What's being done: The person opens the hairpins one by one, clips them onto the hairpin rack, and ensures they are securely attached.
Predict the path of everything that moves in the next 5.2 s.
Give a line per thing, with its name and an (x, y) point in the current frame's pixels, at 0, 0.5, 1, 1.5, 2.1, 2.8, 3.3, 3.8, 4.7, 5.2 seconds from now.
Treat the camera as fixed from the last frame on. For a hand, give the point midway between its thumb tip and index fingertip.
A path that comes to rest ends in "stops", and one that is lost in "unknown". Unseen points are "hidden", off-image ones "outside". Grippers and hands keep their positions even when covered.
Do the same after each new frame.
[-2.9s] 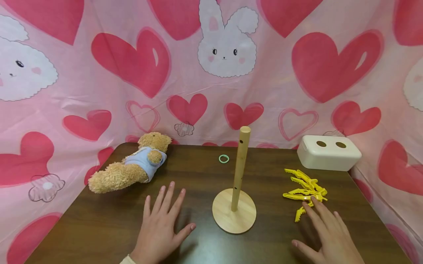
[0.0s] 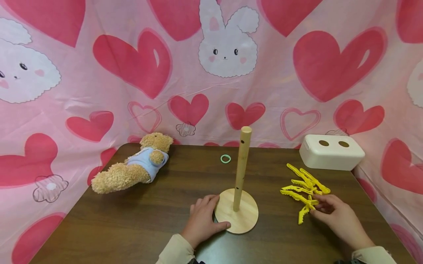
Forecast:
yellow hair clip: (297, 197) (294, 201) (282, 203) (264, 206) (248, 209) (240, 210) stops
right hand: (313, 206) (310, 214) (295, 216) (278, 220) (261, 220) (251, 216) (252, 214) (258, 211) (305, 198) (316, 204)

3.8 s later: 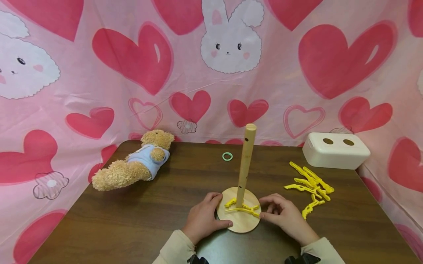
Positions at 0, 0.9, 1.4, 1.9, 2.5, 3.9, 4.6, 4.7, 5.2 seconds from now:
yellow hair clip: (311, 207) (311, 207) (308, 208) (302, 202) (294, 193) (254, 204) (244, 205) stops
right hand: (260, 210) (309, 198) (320, 203) (315, 208) (309, 204) (268, 216) (258, 214) (257, 214) (255, 210)

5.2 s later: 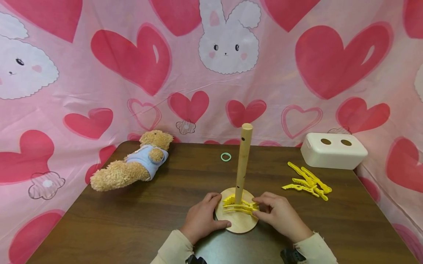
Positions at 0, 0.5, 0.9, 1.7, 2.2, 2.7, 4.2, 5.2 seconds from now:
yellow hair clip: (300, 188) (300, 188) (300, 188) (300, 188) (300, 188) (298, 187) (292, 190) (262, 197)
right hand: (253, 210) (253, 210) (254, 209) (272, 198) (295, 191) (299, 193) (306, 197) (277, 206)

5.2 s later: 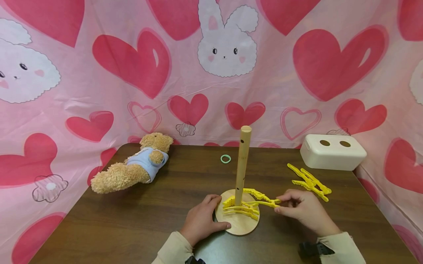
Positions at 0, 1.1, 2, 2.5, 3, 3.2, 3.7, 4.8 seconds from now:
yellow hair clip: (260, 198) (244, 201) (241, 202) stops
right hand: (276, 207) (259, 210) (254, 209) (254, 206) (254, 204) (255, 204) (255, 204) (254, 208)

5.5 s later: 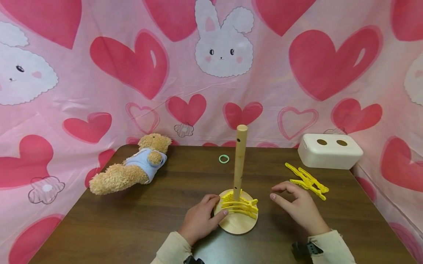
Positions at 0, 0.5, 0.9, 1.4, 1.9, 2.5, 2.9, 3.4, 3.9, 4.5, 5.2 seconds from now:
yellow hair clip: (307, 186) (307, 186) (307, 186) (307, 186) (307, 187) (303, 202) (295, 191) (283, 177) (268, 188) (251, 193) (241, 192)
right hand: (272, 194) (277, 192) (293, 186) (313, 190) (318, 195) (319, 205) (311, 199) (295, 188) (281, 200) (262, 205) (250, 202)

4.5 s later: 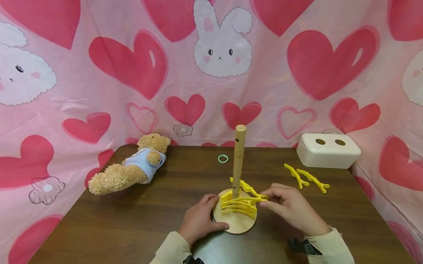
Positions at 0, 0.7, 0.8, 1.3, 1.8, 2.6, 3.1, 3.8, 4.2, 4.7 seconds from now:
yellow hair clip: (250, 193) (240, 192) (239, 192) (238, 194) stops
yellow hair clip: (296, 175) (296, 175) (296, 175) (296, 175) (296, 175) (296, 175) (296, 175) (297, 174) (293, 174) (276, 171)
right hand: (260, 204) (248, 202) (248, 202) (247, 203) (249, 203) (269, 188) (292, 180) (305, 183) (303, 183) (289, 178)

